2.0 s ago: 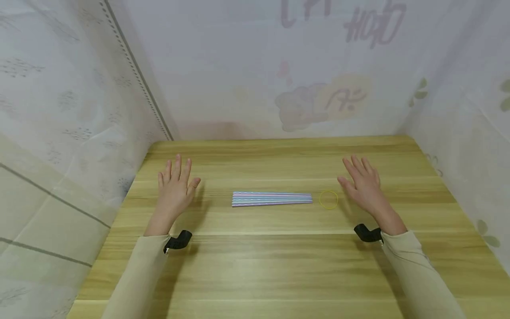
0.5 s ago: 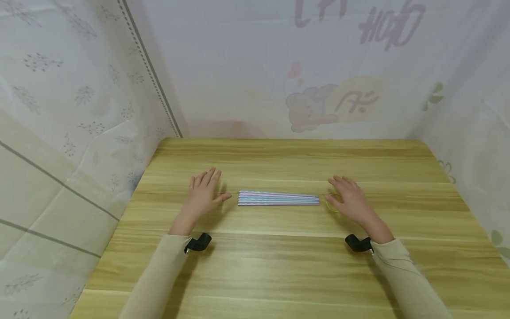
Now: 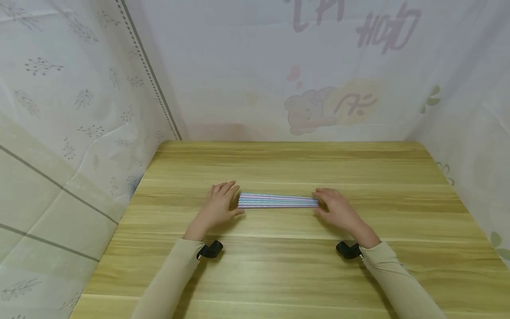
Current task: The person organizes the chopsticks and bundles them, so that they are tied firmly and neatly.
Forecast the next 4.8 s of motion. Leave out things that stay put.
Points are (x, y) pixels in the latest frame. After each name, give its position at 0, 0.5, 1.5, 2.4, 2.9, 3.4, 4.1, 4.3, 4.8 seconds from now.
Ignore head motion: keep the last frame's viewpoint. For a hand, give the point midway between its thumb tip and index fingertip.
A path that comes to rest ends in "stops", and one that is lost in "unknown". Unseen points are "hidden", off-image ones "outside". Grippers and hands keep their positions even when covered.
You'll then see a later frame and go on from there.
left hand: (235, 199) (240, 204) (240, 204) (241, 206) stops
right hand: (308, 203) (298, 205) stops

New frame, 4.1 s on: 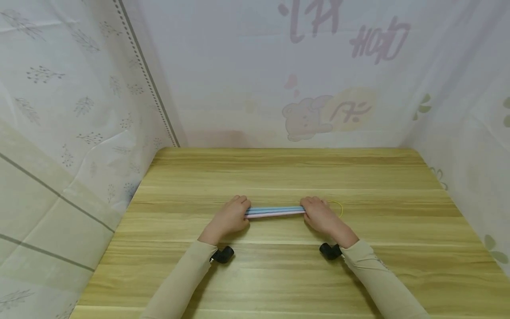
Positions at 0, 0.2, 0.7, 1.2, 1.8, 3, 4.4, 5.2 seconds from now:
right hand: (298, 213) (296, 213) (296, 213) (295, 216) (295, 214) (301, 198) (296, 197) (299, 184)

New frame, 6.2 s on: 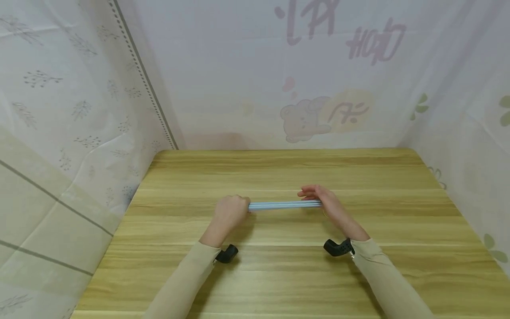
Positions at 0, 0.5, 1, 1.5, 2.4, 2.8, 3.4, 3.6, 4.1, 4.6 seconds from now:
bunch of pastel blue and pink chopsticks: (277, 205) (277, 203) (274, 203) (275, 203) (275, 204) (277, 204) (277, 203) (278, 203) (275, 198) (272, 194)
yellow rubber band: (334, 211) (334, 211) (332, 209) (328, 212) (328, 209) (323, 207) (309, 205) (306, 205) (303, 206) (298, 208)
left hand: (241, 212) (239, 210) (237, 209) (237, 211) (238, 211) (240, 212) (241, 211) (241, 211) (237, 206) (234, 203)
right hand: (304, 188) (324, 209) (327, 225) (331, 222) (327, 211) (318, 201) (303, 202) (299, 205) (299, 209) (290, 222)

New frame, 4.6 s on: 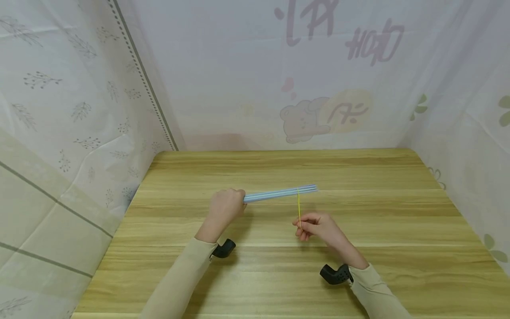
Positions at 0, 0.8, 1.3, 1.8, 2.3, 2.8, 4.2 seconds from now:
bunch of pastel blue and pink chopsticks: (273, 194) (273, 195) (277, 202) (278, 205) (279, 202) (277, 202) (273, 192)
yellow rubber band: (299, 208) (311, 201) (318, 203) (312, 204) (308, 205) stops
right hand: (291, 222) (310, 195) (312, 196) (305, 201) (304, 203) (305, 208) (310, 198)

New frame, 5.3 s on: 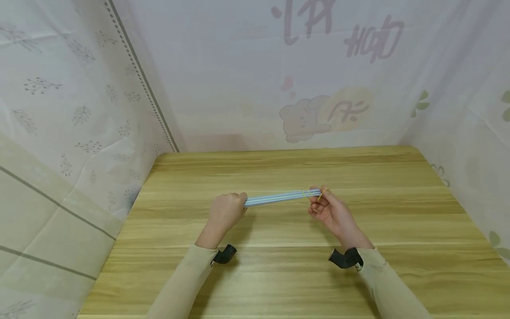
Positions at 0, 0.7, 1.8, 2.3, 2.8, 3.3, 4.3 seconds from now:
yellow rubber band: (318, 196) (311, 198) (309, 200) (310, 202) (309, 204) stops
right hand: (313, 189) (309, 193) (309, 199) (309, 203) (303, 205) (297, 206) (302, 209)

